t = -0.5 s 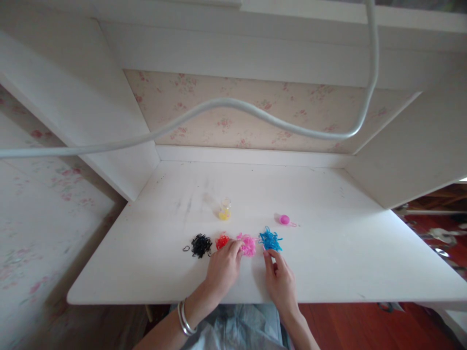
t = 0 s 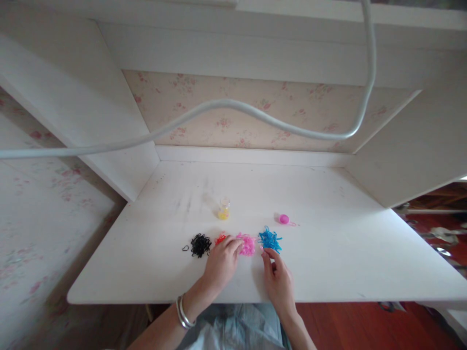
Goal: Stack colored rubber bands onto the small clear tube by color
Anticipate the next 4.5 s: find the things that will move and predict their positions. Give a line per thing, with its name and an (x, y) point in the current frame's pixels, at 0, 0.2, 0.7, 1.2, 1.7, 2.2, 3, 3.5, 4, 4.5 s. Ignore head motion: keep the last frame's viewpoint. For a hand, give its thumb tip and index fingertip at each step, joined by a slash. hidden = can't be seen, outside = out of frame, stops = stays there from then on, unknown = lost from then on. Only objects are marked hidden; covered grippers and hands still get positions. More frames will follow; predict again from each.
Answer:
pink rubber band: hidden (241, 235) (221, 197) (225, 197) (222, 199) hidden hidden hidden hidden hidden
pink rubber band: (261, 249) (262, 249) (263, 251) (264, 248) (263, 253) (238, 214) hidden hidden hidden hidden
left hand: (239, 247)/(246, 244) (239, 240)/(246, 236) (220, 200)/(220, 195) (220, 202)/(224, 195) (217, 205)/(221, 196) (242, 260)/(244, 255) (242, 258)/(247, 253) (237, 252)/(244, 251) (244, 246)/(250, 242) (242, 236)/(244, 233)
right hand: (265, 256)/(263, 251) (266, 256)/(265, 251) (268, 259)/(264, 253) (268, 259)/(264, 252) (267, 259)/(263, 255) (245, 216)/(242, 216) (238, 205)/(234, 205) (258, 258)/(254, 254) (261, 257)/(256, 253) (265, 256)/(261, 252)

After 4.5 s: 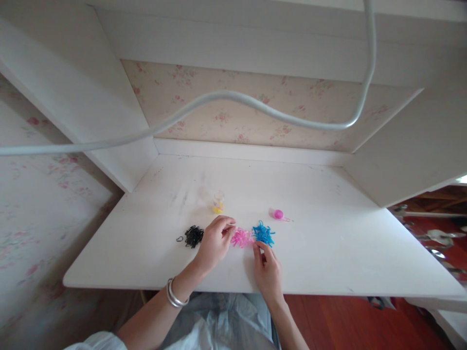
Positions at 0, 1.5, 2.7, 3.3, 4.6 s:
pink rubber band: (236, 225) (232, 231) (210, 244) (200, 239) (213, 198)
pink rubber band: (253, 242) (251, 240) (231, 210) (218, 198) hidden
left hand: (234, 227)/(236, 224) (228, 232)/(232, 227) (208, 247)/(212, 250) (198, 242)/(202, 242) (211, 204)/(214, 202)
right hand: (256, 248)/(253, 245) (254, 244)/(252, 241) (233, 214)/(234, 213) (223, 200)/(221, 198) (252, 248)/(248, 247)

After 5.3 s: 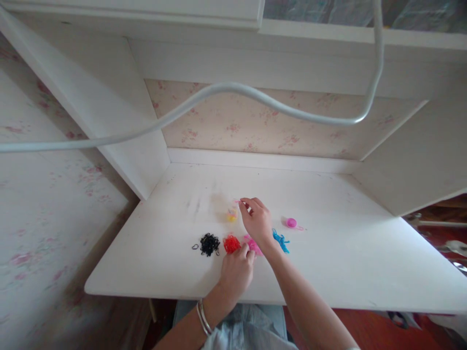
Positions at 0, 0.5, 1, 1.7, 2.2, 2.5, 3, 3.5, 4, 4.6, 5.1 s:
pink rubber band: hidden hidden hidden (269, 249) (268, 245) (249, 212) (242, 201) hidden hidden hidden hidden
pink rubber band: hidden hidden hidden hidden hidden hidden hidden hidden hidden (268, 247) (243, 208)
left hand: (251, 257)/(253, 255) (246, 256)/(249, 255) (247, 249)/(250, 249) (235, 212)/(236, 213) (232, 202)/(234, 201) (232, 229)/(235, 231) (238, 259)/(241, 263) (246, 255)/(246, 256) (240, 253)/(239, 255) (239, 256)/(241, 253) (228, 253)/(232, 253)
right hand: (243, 203)/(239, 201) (265, 232)/(261, 232) (265, 256)/(260, 252) (274, 256)/(269, 251) (272, 248)/(265, 246) (254, 215)/(247, 215) (248, 204)/(242, 204) (270, 255)/(267, 249) (271, 256)/(267, 252) (272, 250)/(267, 248) (248, 210)/(245, 211)

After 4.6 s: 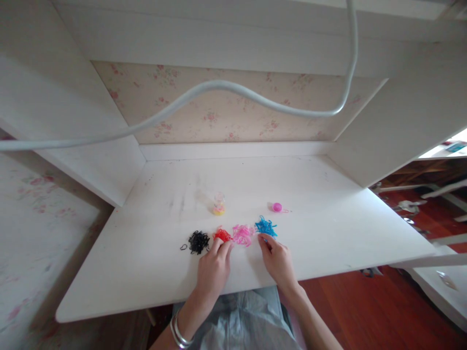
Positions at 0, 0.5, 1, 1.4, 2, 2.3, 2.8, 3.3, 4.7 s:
pink rubber band: (257, 235) (228, 201) hidden hidden hidden hidden hidden hidden hidden
pink rubber band: hidden (222, 247) (219, 245) (213, 216) (220, 195) (220, 196) hidden hidden hidden
pink rubber band: hidden hidden hidden hidden hidden (254, 238) (249, 219) (219, 195) hidden
left hand: (230, 250)/(232, 246) (218, 249)/(223, 248) (216, 247)/(220, 245) (211, 219)/(214, 219) (217, 195)/(218, 194) (216, 196)/(219, 194) (214, 208)/(217, 207) (222, 263)/(228, 261) (236, 243)/(238, 241)
right hand: (261, 238)/(256, 237) (233, 203)/(231, 205) (232, 200)/(231, 201) (249, 247)/(249, 244) (255, 243)/(251, 243) (258, 241)/(254, 240) (252, 221)/(248, 222) (224, 196)/(221, 198) (251, 244)/(246, 242)

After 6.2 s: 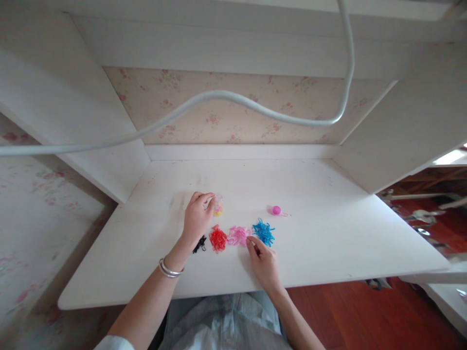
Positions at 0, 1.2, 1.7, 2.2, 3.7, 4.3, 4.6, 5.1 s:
pink rubber band: (247, 238) (219, 198) hidden hidden hidden hidden hidden hidden
pink rubber band: hidden hidden hidden (236, 245) (219, 196) hidden hidden hidden
left hand: (214, 198)/(215, 195) (222, 254)/(224, 251) (225, 244)/(224, 242) (225, 243)/(224, 242) (221, 249)/(225, 244) (222, 245)/(224, 245) (227, 249)/(227, 250) (228, 249)/(229, 250)
right hand: (250, 242)/(246, 241) (225, 201)/(221, 201) (239, 249)/(235, 245) (239, 249)/(236, 252) (223, 196)/(220, 198) (235, 205)/(231, 206) (247, 235)/(243, 236) (244, 250)/(241, 252)

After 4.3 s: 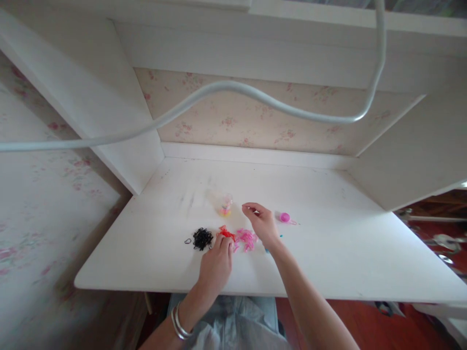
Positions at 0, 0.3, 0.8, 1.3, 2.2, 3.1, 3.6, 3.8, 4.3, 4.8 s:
pink rubber band: hidden hidden hidden (240, 242) (228, 196) hidden hidden hidden hidden hidden
pink rubber band: hidden hidden hidden hidden (253, 246) (228, 196) hidden hidden hidden hidden
left hand: (230, 246)/(232, 246) (235, 250)/(234, 251) (235, 250)/(236, 251) (238, 243)/(239, 245) (224, 196)/(226, 196) (226, 251)/(231, 251) (242, 255)/(240, 254) (239, 247)/(238, 245) (235, 245)/(236, 243) (235, 242)/(236, 242)
right hand: (246, 208)/(242, 208) (255, 239)/(251, 239) (251, 253)/(247, 255) (256, 251)/(251, 250) (257, 251)/(252, 250) (234, 197)/(229, 196) (262, 245)/(258, 244) (257, 255)/(254, 250) (258, 251)/(253, 250) (264, 249)/(260, 250)

